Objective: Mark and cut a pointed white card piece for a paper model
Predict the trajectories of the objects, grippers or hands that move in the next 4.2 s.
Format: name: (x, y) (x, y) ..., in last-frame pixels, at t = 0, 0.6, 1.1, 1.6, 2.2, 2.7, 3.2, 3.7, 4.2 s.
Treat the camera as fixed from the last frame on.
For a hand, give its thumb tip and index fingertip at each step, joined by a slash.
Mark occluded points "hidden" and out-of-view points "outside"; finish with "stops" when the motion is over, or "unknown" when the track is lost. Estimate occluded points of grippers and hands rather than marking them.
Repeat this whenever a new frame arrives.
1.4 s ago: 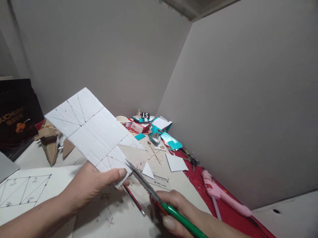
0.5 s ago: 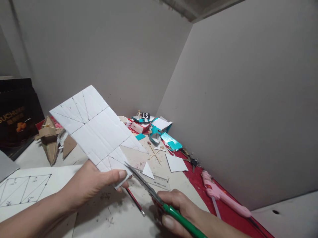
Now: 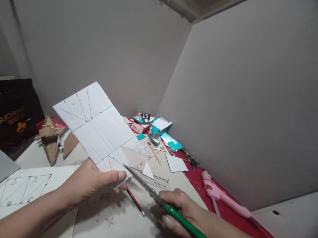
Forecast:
white marked card: (99, 134) (111, 132) (113, 133) (114, 137) (118, 134) (120, 140) (124, 140) (129, 140) (132, 143)
left hand: (129, 173)/(128, 179) (128, 167)/(128, 172) (131, 170)/(130, 176) (134, 176)/(133, 177) (131, 171)/(130, 176) (134, 180)/(138, 176) (134, 181)/(131, 185) (124, 160)/(122, 170) (122, 160)/(119, 175)
right hand: (158, 220)/(167, 223) (160, 222)/(156, 212) (160, 223)/(158, 216) (159, 224)/(156, 215) (157, 217)/(158, 217) (159, 220)/(156, 216) (159, 219)/(168, 223) (165, 219)/(174, 221) (171, 211)/(186, 235)

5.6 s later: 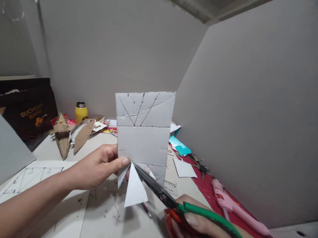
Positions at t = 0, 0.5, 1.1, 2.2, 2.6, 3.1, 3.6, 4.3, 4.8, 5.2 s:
white marked card: (143, 143) (143, 142) (123, 126) (140, 147) (142, 155) (150, 164) (150, 175) (150, 183) (146, 199) (149, 218)
green and orange scissors: hidden (172, 203) (166, 225) (168, 173) stops
left hand: (133, 160)/(129, 172) (133, 160)/(132, 172) (127, 147)/(128, 148) (142, 170)/(142, 172) (151, 183)/(149, 189) (154, 191)/(152, 201) (153, 195)/(155, 191) (153, 202)/(155, 197) (144, 174)/(143, 169) (136, 164)/(137, 159)

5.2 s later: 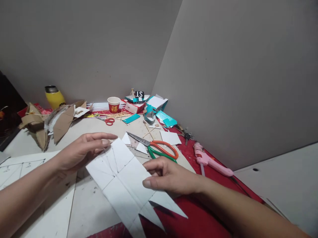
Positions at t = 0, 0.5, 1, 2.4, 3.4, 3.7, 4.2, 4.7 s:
white marked card: (129, 188) (135, 145) (136, 153) (77, 194) (103, 204) (105, 208) stops
red pencil: (131, 179) (131, 179) (131, 179) (114, 164) (123, 150) (123, 148) (123, 136) (122, 113)
clear plastic ruler: hidden hidden hidden (120, 150) (118, 149) (120, 150) (123, 143) (128, 141)
left hand: (114, 144)/(118, 139) (107, 134)/(104, 133) (110, 139)/(109, 134) (89, 151)/(95, 146) (100, 163)/(105, 161) (100, 160)/(101, 159) (101, 157)/(102, 157) (105, 137)/(104, 143)
right hand: (144, 188)/(140, 188) (178, 127)/(157, 138) (151, 155)/(149, 155) (124, 177)/(124, 169) (134, 156)/(129, 152) (136, 157)/(133, 153) (131, 155)/(134, 146) (123, 128)/(131, 132)

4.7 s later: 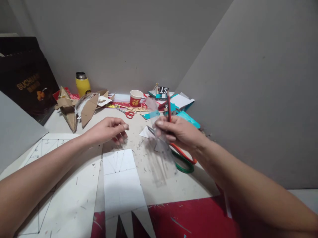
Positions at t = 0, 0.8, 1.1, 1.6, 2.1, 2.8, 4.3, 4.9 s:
white marked card: (124, 189) (124, 189) (124, 189) (124, 189) (126, 195) (130, 196) (130, 196) (135, 197)
red pencil: (169, 109) (172, 127) (166, 135) (152, 153) (164, 154) (151, 157) (155, 147) (158, 136)
clear plastic ruler: (160, 138) (99, 168) (117, 189) (145, 174) (164, 174) (147, 169) (140, 150) (152, 147)
left hand: (132, 128)/(129, 133) (127, 139)/(129, 134) (124, 154)/(119, 133) (133, 149)/(120, 126) (113, 155)/(114, 147) (126, 174)/(126, 164) (116, 146)/(113, 129) (119, 164)/(111, 161)
right hand: (154, 123)/(159, 128) (154, 138)/(152, 144) (150, 146)/(148, 151) (142, 176)/(134, 161) (160, 169)/(148, 156) (151, 171)/(140, 166) (155, 160)/(141, 146) (151, 150)/(152, 146)

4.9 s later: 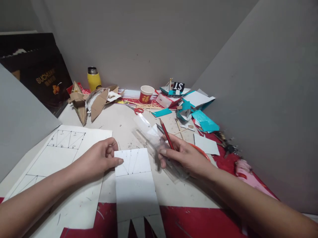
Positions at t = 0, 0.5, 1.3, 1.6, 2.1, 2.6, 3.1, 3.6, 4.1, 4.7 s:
white marked card: (137, 193) (124, 188) (124, 168) (124, 174) (126, 173) (129, 173) (128, 174) (126, 171) stops
red pencil: (166, 135) (161, 136) (178, 128) (170, 136) (148, 171) (140, 172) (139, 172) (140, 173) (156, 156) (148, 160)
clear plastic ruler: (159, 145) (156, 147) (170, 151) (160, 150) (138, 163) (137, 164) (137, 163) stops
left hand: (124, 160)/(116, 155) (125, 143)/(124, 143) (123, 145)/(128, 138) (123, 148)/(128, 139) (122, 161)/(130, 138) (121, 166)/(133, 139) (124, 159)/(132, 140) (124, 157)/(131, 140) (122, 154)/(127, 138) (122, 153)/(127, 137)
right hand: (158, 149)/(160, 144) (149, 152)/(148, 143) (164, 142)/(159, 140) (156, 153)/(151, 134) (153, 185)/(137, 156) (152, 181)/(139, 158) (154, 177)/(139, 160) (154, 176)/(141, 160) (157, 165)/(148, 147) (154, 176)/(151, 163)

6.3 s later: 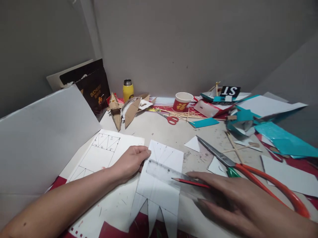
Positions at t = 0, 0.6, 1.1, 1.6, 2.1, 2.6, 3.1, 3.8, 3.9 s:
white marked card: (160, 185) (159, 188) (163, 196) stops
red pencil: (191, 182) (206, 166) (205, 164) (204, 163) (202, 160) (200, 152) (179, 146) (148, 134) (148, 135)
clear plastic ruler: (176, 180) (191, 158) (189, 156) (187, 155) (184, 152) (182, 145) (165, 143) (141, 138) (140, 139)
paper sheet with diagrams: (102, 182) (102, 182) (102, 182) (104, 181) (106, 184) (111, 189) (114, 187) (116, 182) (117, 182)
left hand: (155, 151)/(151, 160) (155, 160)/(159, 156) (142, 147)/(145, 144) (103, 138)/(101, 133) (105, 144)/(97, 143) (112, 147)/(107, 144) (115, 144)/(113, 142) (120, 144)/(119, 136) (121, 144)/(121, 137)
right hand: (202, 198)/(183, 177) (200, 178)/(191, 161) unknown

